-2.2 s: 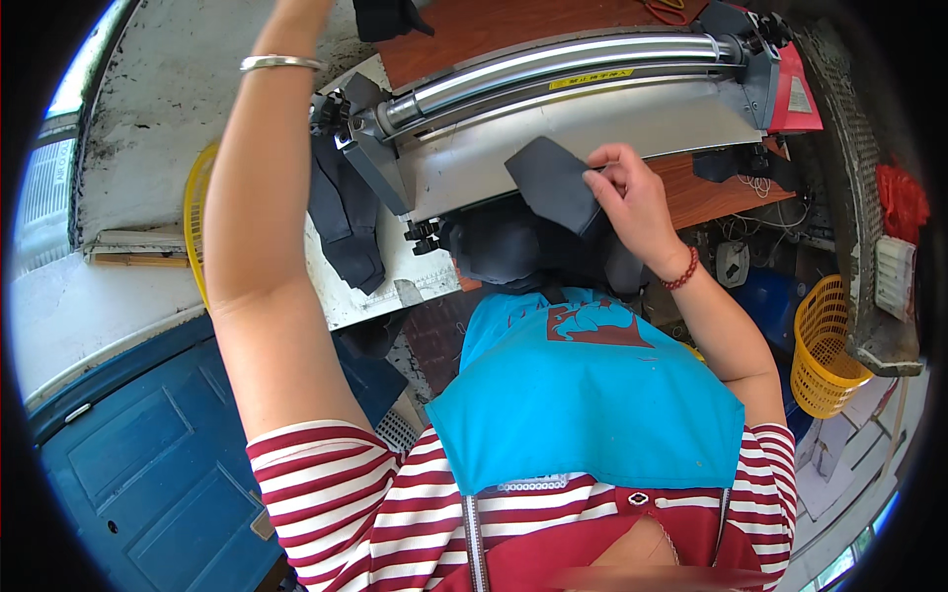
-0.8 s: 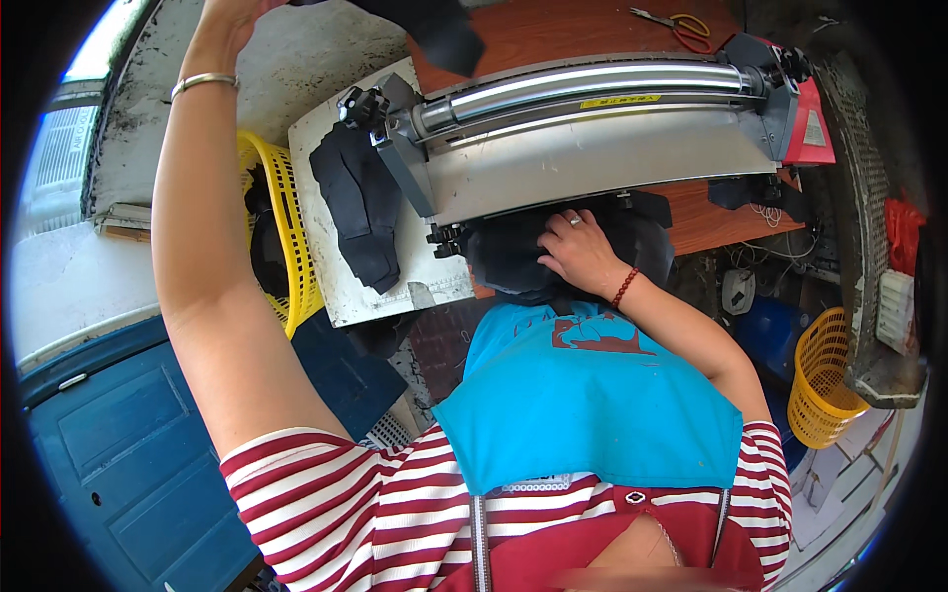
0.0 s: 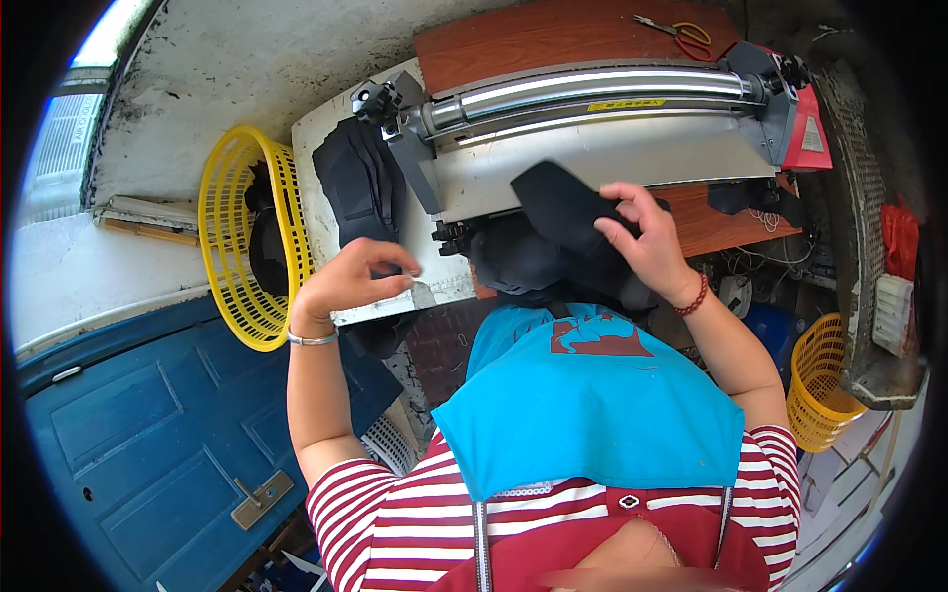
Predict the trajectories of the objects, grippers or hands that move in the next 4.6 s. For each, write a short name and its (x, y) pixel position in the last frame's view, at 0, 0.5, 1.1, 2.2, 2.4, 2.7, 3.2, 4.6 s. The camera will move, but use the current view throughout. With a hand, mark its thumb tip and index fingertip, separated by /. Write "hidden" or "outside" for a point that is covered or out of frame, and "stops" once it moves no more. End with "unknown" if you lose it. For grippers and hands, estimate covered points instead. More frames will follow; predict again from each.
black fabric piece: (575, 215) (602, 170) (600, 119) hidden hidden hidden hidden hidden
black fabric piece: hidden hidden hidden (605, 190) (601, 156) (599, 144) (540, 46) hidden
left hand: (405, 286)/(416, 271) (547, 65)/(537, 70) outside (563, 69)/(533, 80) (532, 61)/(528, 69) outside outside (514, 0)/(508, 8)
right hand: (598, 226)/(603, 201) (615, 147)/(620, 138) (544, 238)/(550, 221) (599, 142)/(600, 135) (626, 158)/(630, 149) (562, 250)/(567, 236) (554, 268)/(553, 247) (561, 238)/(567, 228)

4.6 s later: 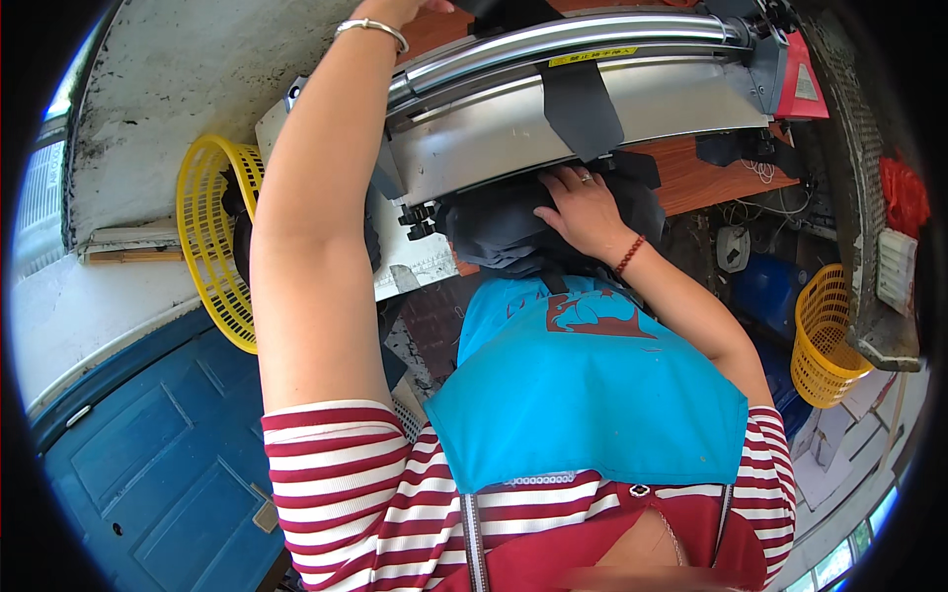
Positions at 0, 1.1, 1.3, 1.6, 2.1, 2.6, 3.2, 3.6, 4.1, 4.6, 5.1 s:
black fabric piece: hidden (584, 118) (582, 108) (523, 10) outside hidden hidden hidden hidden hidden hidden
black fabric piece: hidden hidden hidden hidden (527, 211) (572, 130) (556, 81) (492, 0) hidden hidden hidden
black fabric piece: hidden hidden hidden hidden hidden hidden hidden (523, 201) (573, 133) (552, 83) (334, 14)
left hand: outside (504, 30)/(496, 31) (482, 21)/(477, 28) outside outside (523, 32)/(495, 44) outside outside (502, 35)/(492, 42) outside unknown
right hand: (540, 203)/(546, 193) (619, 115)/(624, 110) (567, 195)/(572, 185) (529, 201)/(533, 190) (538, 208)/(539, 201) (588, 100)/(588, 89) (531, 210)/(534, 192) (550, 200)/(550, 185) (592, 102)/(591, 91) (574, 207)/(568, 195) (527, 229)/(531, 209)

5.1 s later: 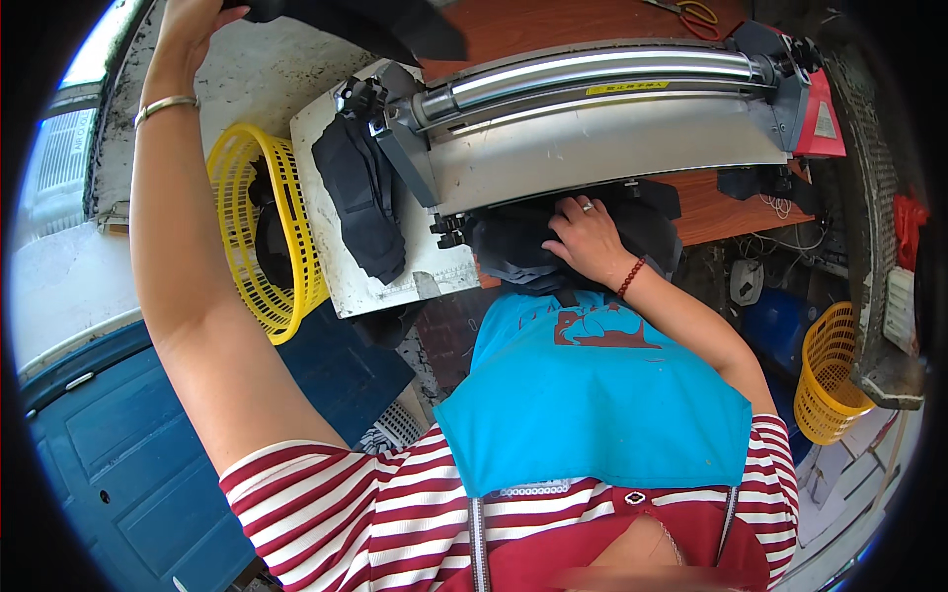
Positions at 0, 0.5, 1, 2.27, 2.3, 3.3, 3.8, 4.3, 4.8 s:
black fabric piece: (388, 22) (372, 192) stops
black fabric piece: hidden hidden (603, 189) (534, 13) (527, 12) (526, 36) (511, 43) (437, 7) (385, 27)
black fabric piece: hidden hidden hidden (584, 201) (586, 190) (576, 71) (576, 71) (576, 71) (547, 52)
left hand: outside (347, 261)/(349, 232) (542, 72)/(542, 55) outside outside (533, 50)/(514, 44) (515, 44)/(512, 39) outside (355, 9)/(364, 4)
right hand: (549, 246)/(555, 228) (559, 256)/(559, 246) (618, 174)/(616, 157) (605, 184)/(604, 174) (612, 170)/(609, 160) (581, 230)/(581, 214) (616, 176)/(613, 167) (531, 15)/(526, 13) (505, 80)/(489, 70)

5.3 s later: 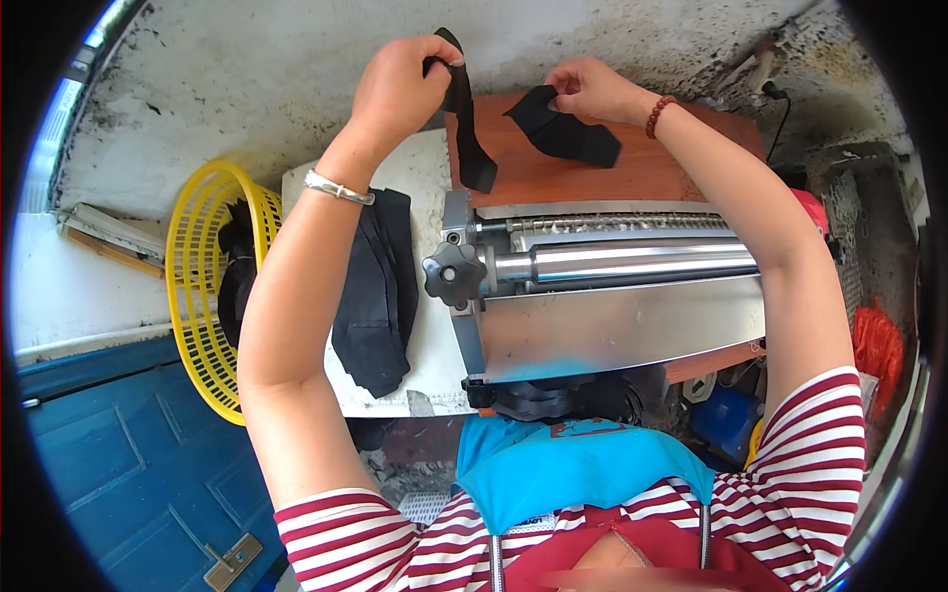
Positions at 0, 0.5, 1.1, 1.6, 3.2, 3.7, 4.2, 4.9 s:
black fabric piece: (464, 118) (501, 99) (548, 134) (601, 90) (848, 373) hidden hidden hidden
black fabric piece: (563, 130) (589, 110) (695, 41) hidden (866, 423) hidden hidden hidden
left hand: (435, 66)/(453, 59) (529, 3)/(502, 48) outside/(534, 60) outside/(581, 42) unknown
right hand: (552, 106)/(546, 98) (605, 48)/(612, 37) outside unknown

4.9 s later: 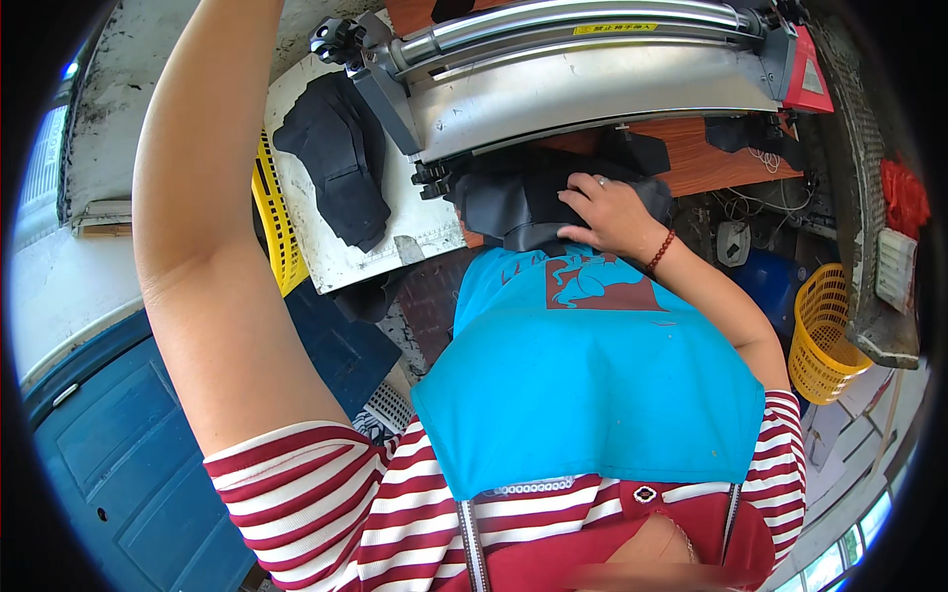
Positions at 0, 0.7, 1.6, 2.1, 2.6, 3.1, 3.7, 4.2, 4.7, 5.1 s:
black fabric piece: hidden (528, 191) (591, 89) (480, 0) hidden hidden hidden hidden hidden hidden
black fabric piece: hidden hidden hidden hidden hidden (540, 187) (578, 110) (591, 86) outside hidden
black fabric piece: hidden hidden hidden hidden hidden hidden hidden hidden (532, 180) (576, 113)
right hand: (566, 234)/(561, 197) (526, 195)/(527, 181) (614, 112)/(618, 104) (533, 187)/(535, 174) (560, 170)/(550, 159) (552, 194)/(557, 184) (589, 80)/(587, 76) (569, 180)/(570, 165) (557, 189)/(552, 171) (600, 104)/(587, 111)

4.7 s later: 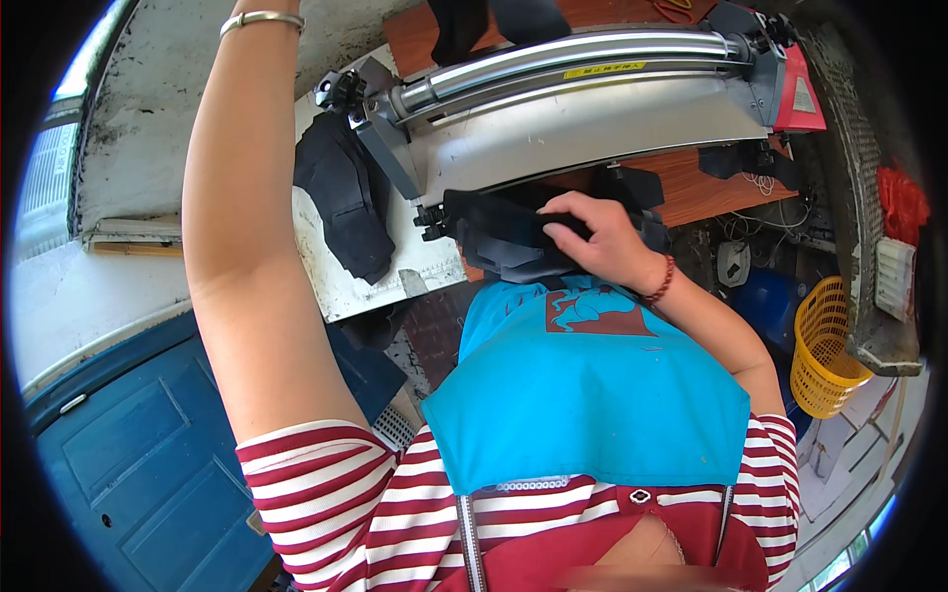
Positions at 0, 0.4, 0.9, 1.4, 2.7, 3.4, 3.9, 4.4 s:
black fabric piece: (526, 222) (568, 154) (567, 153) (564, 131) hidden hidden hidden hidden
black fabric piece: hidden hidden hidden hidden (580, 140) (516, 24) hidden hidden
black fabric piece: hidden hidden hidden hidden hidden (523, 226) (574, 157) (573, 126)
left hand: outside (486, 36)/(488, 43) (513, 41)/(485, 62) outside (501, 45)/(491, 56) outside (494, 47)/(490, 50) outside
right hand: (550, 230)/(544, 213) (591, 145)/(579, 152) (583, 140)/(565, 138) (595, 182)/(595, 155) (595, 118)/(595, 109) (549, 236)/(551, 218) (561, 109)/(563, 103) (579, 219)/(578, 201)

